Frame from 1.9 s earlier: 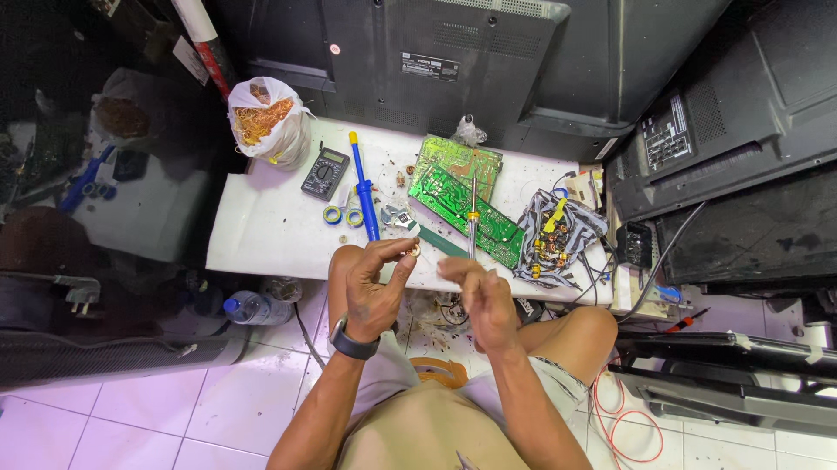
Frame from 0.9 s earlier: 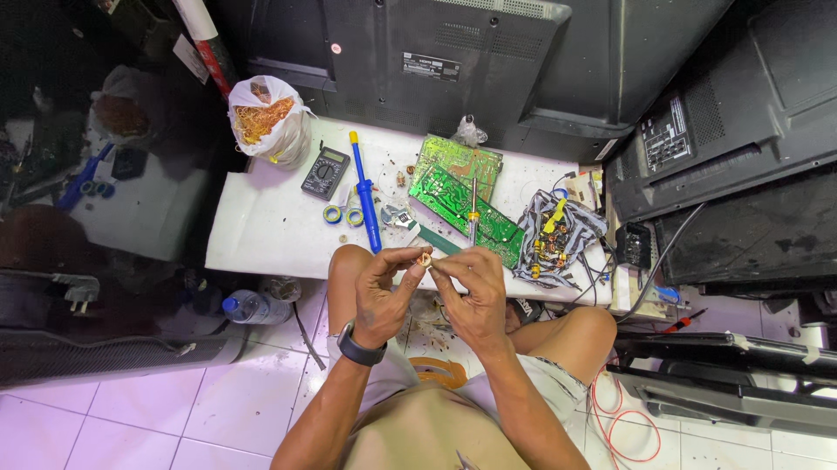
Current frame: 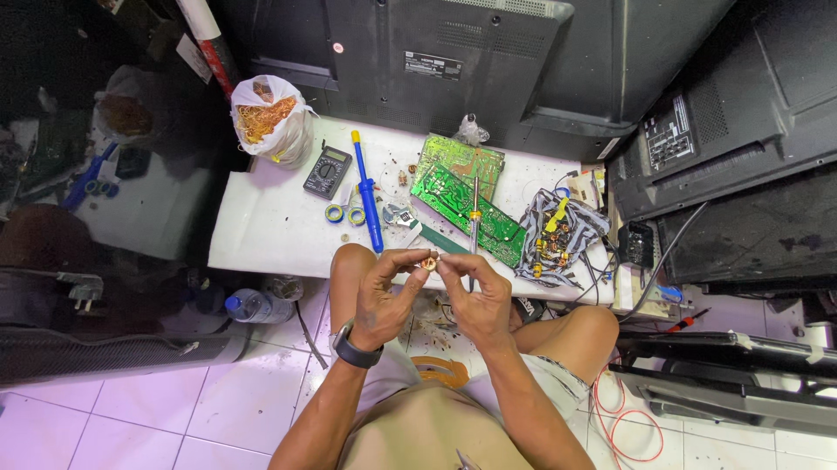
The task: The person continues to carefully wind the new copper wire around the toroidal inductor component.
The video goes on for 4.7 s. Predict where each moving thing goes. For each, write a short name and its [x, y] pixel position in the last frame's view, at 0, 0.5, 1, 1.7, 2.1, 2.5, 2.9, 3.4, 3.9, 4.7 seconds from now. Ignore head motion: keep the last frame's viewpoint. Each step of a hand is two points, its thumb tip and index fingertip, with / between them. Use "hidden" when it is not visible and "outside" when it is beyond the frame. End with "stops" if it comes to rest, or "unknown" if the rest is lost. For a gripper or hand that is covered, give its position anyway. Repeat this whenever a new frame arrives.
small copper-wound toroidal inductor: [430, 264] [430, 259] [431, 263] [400, 244] [428, 262] [427, 265] [424, 260] [427, 255] [434, 262] [435, 274]
left hand: [427, 269]/[426, 250] [431, 266]/[428, 244] [433, 268]/[432, 246] [399, 252]/[400, 228] [428, 270]/[426, 243] [428, 272]/[422, 245] [420, 267]/[415, 240] [420, 257]/[422, 243] [431, 267]/[432, 249] [433, 283]/[423, 241]
right hand: [439, 264]/[441, 257] [437, 264]/[444, 256] [442, 275]/[442, 273] [468, 318]/[449, 311] [433, 277]/[441, 252] [432, 275]/[434, 265] [437, 279]/[437, 251] [433, 262]/[436, 245] [439, 267]/[452, 255] [449, 288]/[458, 248]

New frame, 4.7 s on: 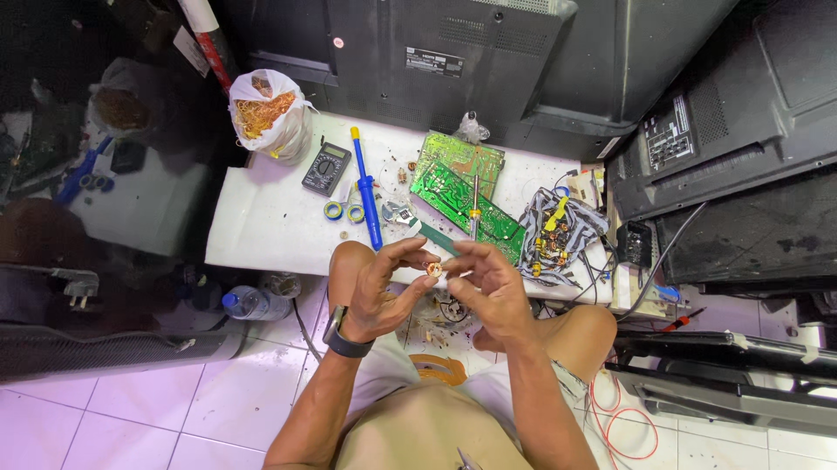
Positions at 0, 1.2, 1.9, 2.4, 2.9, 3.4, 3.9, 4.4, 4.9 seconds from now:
small copper-wound toroidal inductor: [434, 270] [436, 272] [463, 273] [466, 266] [486, 283] [492, 288] [494, 302] [492, 292] [500, 295]
thin copper wire strand: hidden hidden [413, 300] [479, 285] [494, 288] [503, 302] hidden hidden hidden
left hand: [432, 279]/[422, 237] [440, 282]/[427, 243] [464, 277]/[476, 255] [461, 272]/[469, 253] [482, 293]/[480, 263] [488, 298]/[486, 265] [486, 303]/[485, 271] [474, 295]/[475, 275] [489, 310]/[486, 284]
right hand: [448, 284]/[457, 244] [443, 273]/[445, 268] [469, 277]/[469, 263] [501, 287]/[506, 281] [505, 283]/[500, 271] [506, 283]/[509, 273] [503, 298]/[501, 293] [507, 297]/[514, 292] [529, 299]/[534, 298]

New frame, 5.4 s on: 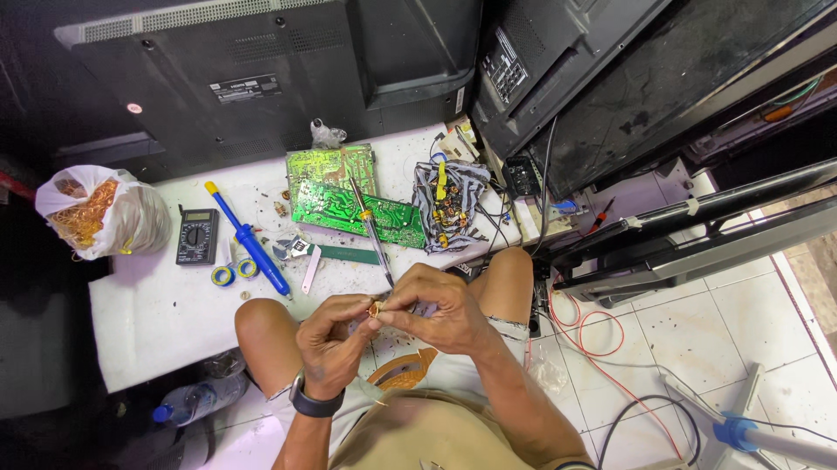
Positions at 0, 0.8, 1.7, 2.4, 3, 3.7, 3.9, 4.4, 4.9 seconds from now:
small copper-wound toroidal inductor: [375, 309] [370, 312] [379, 302] [520, 325] [537, 325] [429, 295] [410, 276] [355, 255] [398, 288]
thin copper wire strand: hidden [379, 340] [398, 330] [539, 361] [547, 388] [438, 315] [423, 292] [401, 279] [406, 292]
left hand: [378, 323]/[368, 307] [365, 321]/[362, 308] [378, 312]/[370, 301] [513, 338]/[507, 319] [533, 337]/[527, 322] [422, 305]/[414, 291] [405, 288]/[399, 275] [354, 263]/[344, 254] [395, 302]/[388, 284]
right hand: [381, 319]/[387, 309] [385, 323]/[400, 324] [395, 297]/[400, 293] [559, 347]/[555, 344] [557, 365]/[564, 342] [448, 315]/[447, 274] [417, 304]/[422, 274] [431, 296]/[426, 294] [412, 290]/[410, 284]

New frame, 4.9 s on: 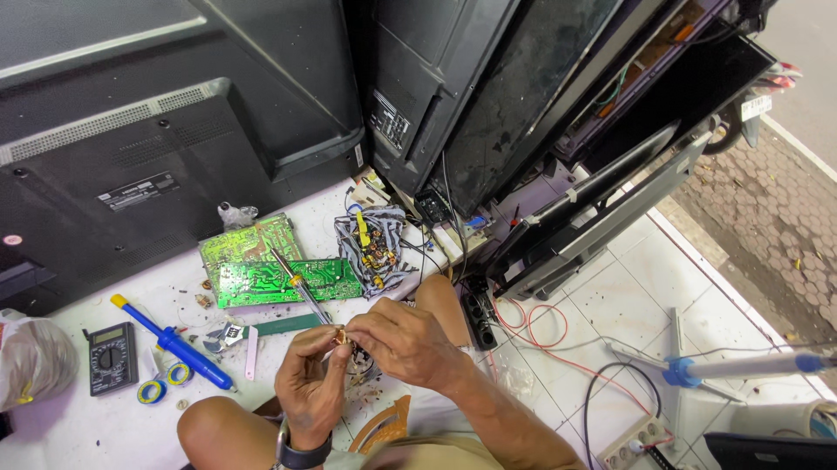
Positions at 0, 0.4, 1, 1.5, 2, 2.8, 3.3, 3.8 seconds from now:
small copper-wound toroidal inductor: [341, 337] [326, 344] [308, 354] [304, 353] [301, 355] [324, 354] [314, 355] [326, 350]
thin copper wire strand: [348, 337] [332, 365] [322, 385] [317, 346] [314, 365] [332, 376] [331, 369] [341, 366]
left hand: [344, 352]/[332, 337] [327, 356]/[313, 345] [313, 362]/[299, 355] [305, 361]/[296, 353] [305, 364]/[295, 356] [326, 364]/[317, 352] [317, 367]/[310, 352] [328, 364]/[325, 351]
right hand: [354, 333]/[350, 329] [342, 343]/[340, 337] [314, 355]/[311, 349] [325, 344]/[328, 335] [313, 366]/[317, 340] [332, 349]/[338, 345] [329, 338]/[333, 333] [333, 343]/[334, 338]

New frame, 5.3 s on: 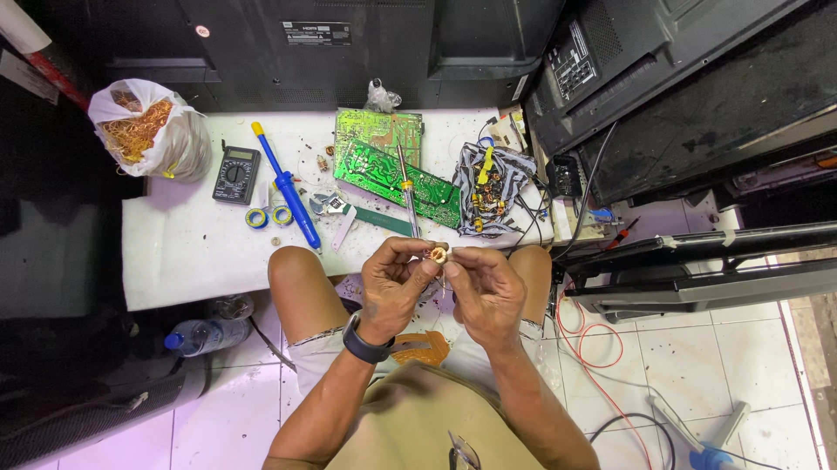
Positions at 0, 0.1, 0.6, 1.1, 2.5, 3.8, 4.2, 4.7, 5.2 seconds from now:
small copper-wound toroidal inductor: [438, 255] [438, 253] [450, 270] [422, 264] [443, 275] [464, 272] [454, 264] [461, 270] [457, 275]
thin copper wire strand: [445, 283] [446, 271] [457, 299] [448, 266] [454, 284] [475, 271] [477, 272] [483, 293] [468, 277]
left hand: [434, 262]/[431, 247] [431, 261]/[428, 247] [444, 275]/[441, 264] [421, 273]/[414, 250] [440, 284]/[434, 268] [465, 281]/[459, 266] [451, 273]/[445, 255] [459, 279]/[453, 262] [457, 282]/[451, 266]
right hand: [448, 264]/[456, 248] [458, 272]/[464, 264] [470, 284]/[488, 277] [463, 271]/[468, 263] [452, 283]/[452, 278] [477, 270]/[476, 267] [493, 269]/[499, 263] [487, 272]/[499, 267] [466, 280]/[467, 271]

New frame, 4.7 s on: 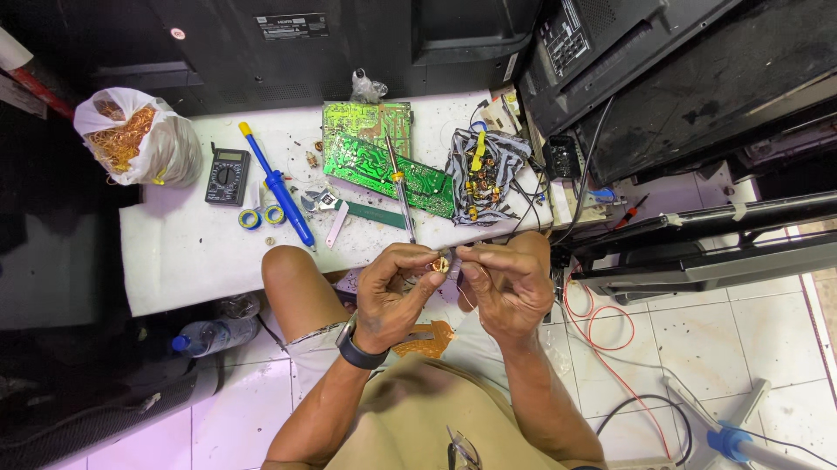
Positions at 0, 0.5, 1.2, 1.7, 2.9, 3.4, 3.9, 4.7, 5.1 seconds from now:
small copper-wound toroidal inductor: [441, 265] [436, 271] [401, 250] [411, 262] [359, 236] [393, 255] [398, 263] [390, 251] [382, 252]
thin copper wire strand: [462, 289] [447, 272] [437, 258] [435, 284] [408, 265] [412, 269] [429, 275] [398, 268] [388, 275]
left hand: [439, 274]/[432, 257] [437, 277]/[430, 262] [399, 258]/[392, 242] [412, 270]/[400, 257] [359, 242]/[353, 228] [395, 264]/[384, 249] [404, 271]/[394, 256] [391, 260]/[382, 244] [382, 260]/[376, 245]
right hand: [465, 266]/[477, 260] [445, 275]/[445, 266] [441, 276]/[439, 265] [434, 268]/[446, 260] [446, 290]/[459, 300] [431, 273]/[430, 263] [401, 269]/[411, 264] [400, 273]/[414, 242] [390, 282]/[398, 256]

